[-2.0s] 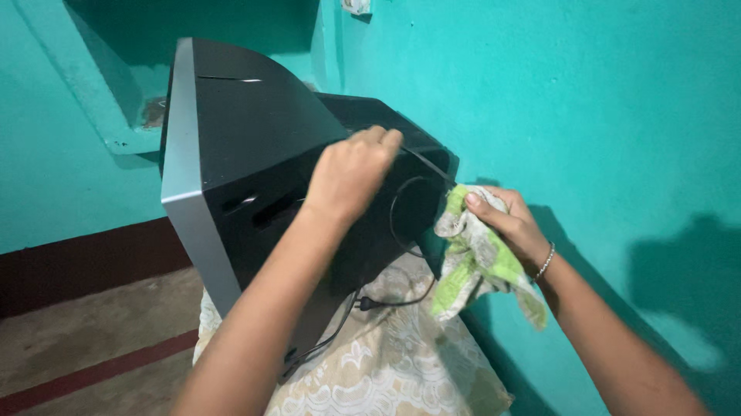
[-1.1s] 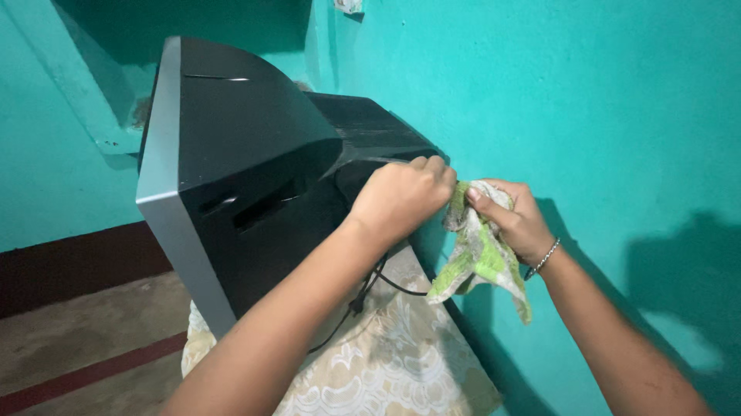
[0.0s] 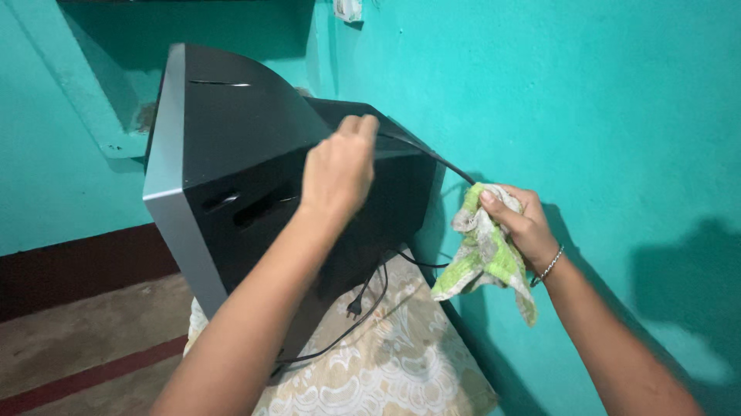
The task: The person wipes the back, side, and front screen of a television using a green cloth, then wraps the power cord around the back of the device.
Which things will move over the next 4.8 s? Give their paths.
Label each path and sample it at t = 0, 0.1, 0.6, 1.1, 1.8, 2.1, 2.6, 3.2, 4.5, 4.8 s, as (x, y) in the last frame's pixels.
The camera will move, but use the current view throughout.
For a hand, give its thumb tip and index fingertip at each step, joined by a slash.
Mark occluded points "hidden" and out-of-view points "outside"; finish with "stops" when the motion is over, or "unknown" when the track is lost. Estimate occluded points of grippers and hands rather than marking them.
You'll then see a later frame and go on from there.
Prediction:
green and white cloth: (485, 250) (480, 247) (475, 250) (477, 258) (470, 243) (467, 233) (477, 247) (465, 251) (488, 265) (487, 269)
black power cord: (426, 151) (441, 164) (452, 173) (430, 155) (391, 120) (441, 154) (425, 143) (393, 134) (420, 150) (397, 132)
left hand: (363, 143)/(367, 132) (394, 163)/(400, 149) (424, 174)/(425, 172) (389, 144)/(374, 140) (431, 169)/(436, 147) (409, 155)/(409, 145) (376, 129)/(364, 136) (430, 188)/(437, 166) (355, 132)/(346, 129) (440, 197)/(438, 190)
right hand: (484, 195)/(471, 205) (478, 195)/(466, 203) (470, 193)/(461, 201) (475, 207)/(463, 212) (465, 186)/(456, 187) (465, 181)/(458, 183) (473, 199)/(467, 202) (463, 200)/(457, 201) (487, 221)/(480, 223) (482, 221)/(478, 220)

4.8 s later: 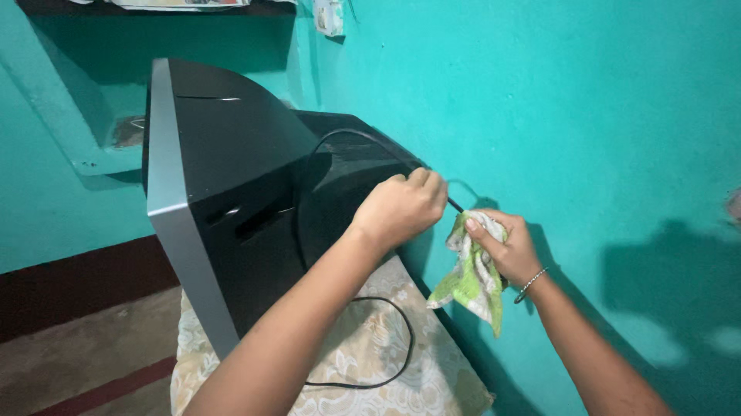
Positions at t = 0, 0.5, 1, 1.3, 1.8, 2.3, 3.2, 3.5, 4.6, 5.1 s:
green and white cloth: (475, 272) (490, 270) (472, 272) (459, 268) (449, 252) (487, 235) (470, 236) (497, 249) (479, 275) (494, 278)
black power cord: (382, 143) (455, 180) (426, 174) (426, 198) (329, 247) (301, 260) (325, 296) (319, 292) (346, 324) (357, 344)
left hand: (427, 204)/(425, 197) (432, 179)/(409, 185) (396, 172)/(376, 188) (393, 198)/(395, 177) (434, 211)/(431, 204) (394, 193)/(391, 187) (449, 253)/(451, 254) (437, 244)/(434, 243) (452, 264)/(446, 246) (465, 269)/(460, 263)
right hand: (468, 225)/(464, 224) (492, 221)/(484, 221) (470, 230)/(464, 218) (463, 219)/(461, 230) (475, 202)/(457, 212) (536, 203)/(515, 200) (498, 202)/(487, 207) (515, 202)/(482, 196) (497, 225)/(483, 223) (517, 222)/(470, 234)

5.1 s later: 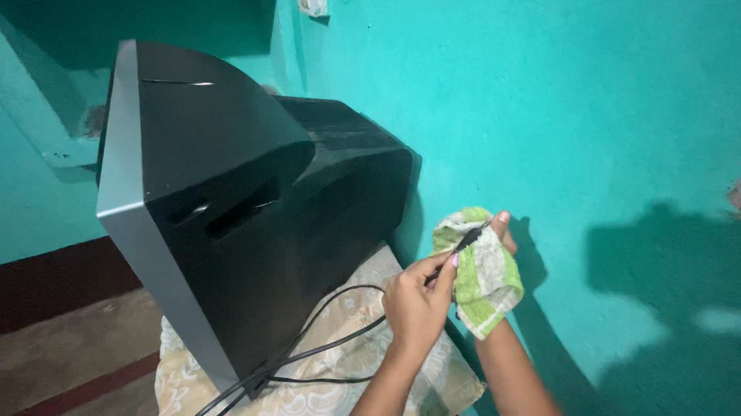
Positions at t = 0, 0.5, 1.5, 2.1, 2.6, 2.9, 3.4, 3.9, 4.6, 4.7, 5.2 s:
green and white cloth: (484, 270) (465, 270) (450, 277) (421, 341) (439, 297) (435, 265) (495, 168) (485, 221) (378, 281) (375, 284) (400, 271)
black power cord: (342, 340) (329, 350) (329, 339) (395, 265) (386, 238) (389, 231) (398, 212) (429, 176) (456, 111) (453, 87) (373, 93)
left hand: (453, 262)/(449, 256) (437, 263)/(436, 265) (418, 249)/(419, 238) (371, 164)/(377, 145) (336, 213)/(310, 154) (354, 259)/(344, 229) (410, 289)/(418, 282) (373, 183)/(370, 188) (430, 66)/(418, 72) (422, 41)/(409, 47) (347, 49)/(340, 51)
right hand: (507, 213)/(460, 225) (484, 233)/(474, 222) (440, 236)/(436, 224) (380, 302)/(381, 291) (410, 247)/(417, 239) (413, 218)/(415, 202) (400, 163)/(402, 148) (491, 173)/(507, 149) (354, 231)/(360, 219) (349, 232)/(353, 224) (395, 235)/(401, 226)

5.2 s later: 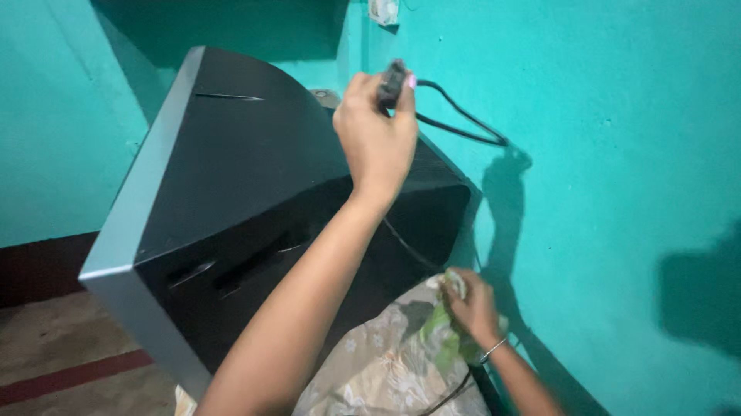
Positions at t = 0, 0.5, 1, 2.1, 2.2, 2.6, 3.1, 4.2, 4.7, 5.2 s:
green and white cloth: (442, 326) (491, 206) (488, 151) (443, 150) (437, 154) (415, 165) (415, 163) (412, 159) (415, 162) (446, 151)
black power cord: (438, 125) (462, 109) (435, 105) (408, 73) (410, 67) (363, 102) (359, 116) (406, 116) stops
left hand: (412, 82)/(402, 83) (454, 164)/(483, 122) (443, 151)/(456, 117) (418, 108)/(410, 92) (416, 96)/(408, 82) (402, 119)/(402, 110) (412, 140)/(404, 110) (378, 115)/(375, 113) (359, 131)/(358, 117) (363, 160)/(348, 142)
right hand: (441, 282)/(450, 271) (514, 147)/(519, 147) (496, 89)/(493, 89) (455, 105)/(448, 106) (451, 115)/(439, 115) (417, 135)/(421, 130) (418, 128)/(422, 127) (421, 129)/(428, 129) (420, 151)/(429, 133) (471, 138)/(473, 123)

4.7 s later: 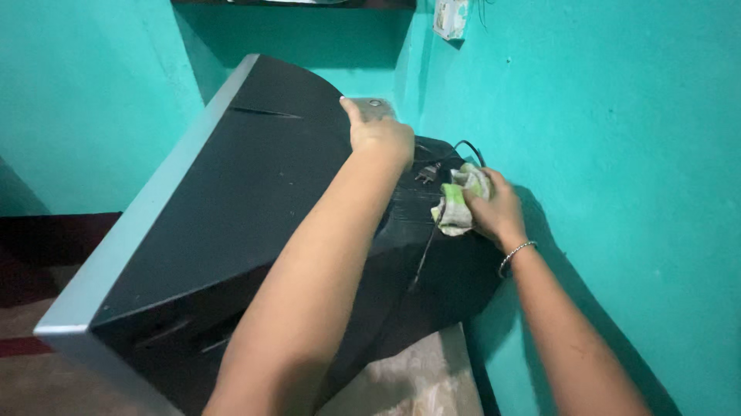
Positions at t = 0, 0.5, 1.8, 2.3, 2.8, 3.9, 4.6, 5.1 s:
green and white cloth: (457, 201) (495, 193) (409, 197) (321, 117) (252, 212) (223, 228) (85, 308) (48, 258)
left hand: (394, 163)/(396, 145) (391, 202)/(379, 177) (382, 183)/(369, 135) (328, 166)/(296, 97) (267, 271)/(282, 200) (231, 264)/(228, 214) (67, 361)/(111, 293) (31, 295)/(65, 236)
right hand: (464, 190)/(479, 169) (530, 183)/(534, 165) (414, 156)/(414, 127) (375, 109)/(322, 87) (330, 193)/(307, 184) (282, 215)/(289, 194) (139, 311)/(238, 192) (10, 353)/(150, 218)

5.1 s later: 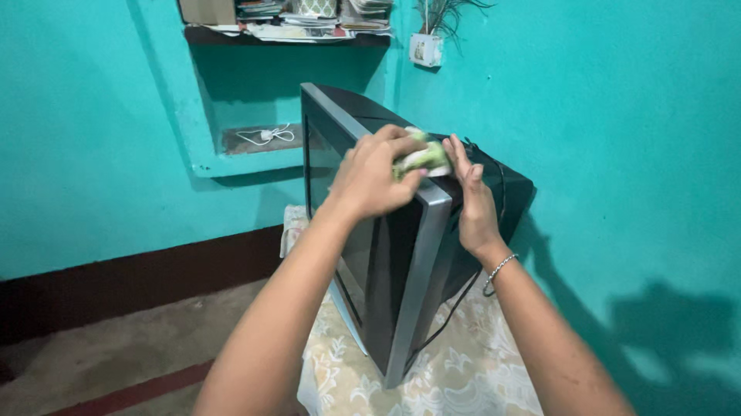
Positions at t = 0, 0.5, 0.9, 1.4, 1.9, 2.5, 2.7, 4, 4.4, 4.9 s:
green and white cloth: (421, 157) (437, 177) (418, 168) (397, 168) (395, 175) (392, 178) (400, 193) (384, 238) (386, 247) (439, 266)
left hand: (417, 176)/(421, 148) (445, 187)/(439, 170) (422, 178)/(422, 164) (394, 203)/(405, 170) (405, 202)/(414, 182) (394, 207)/(408, 186) (405, 223)/(415, 203) (398, 267)/(408, 251) (399, 262)/(391, 228) (397, 269)/(427, 245)
right hand: (482, 168)/(456, 136) (495, 172)/(462, 137) (479, 173)/(443, 151) (469, 169)/(435, 165) (479, 186)/(443, 179) (473, 182)/(437, 181) (475, 184)/(438, 186) (466, 185)/(439, 187) (468, 190)/(442, 182) (426, 266)/(456, 242)

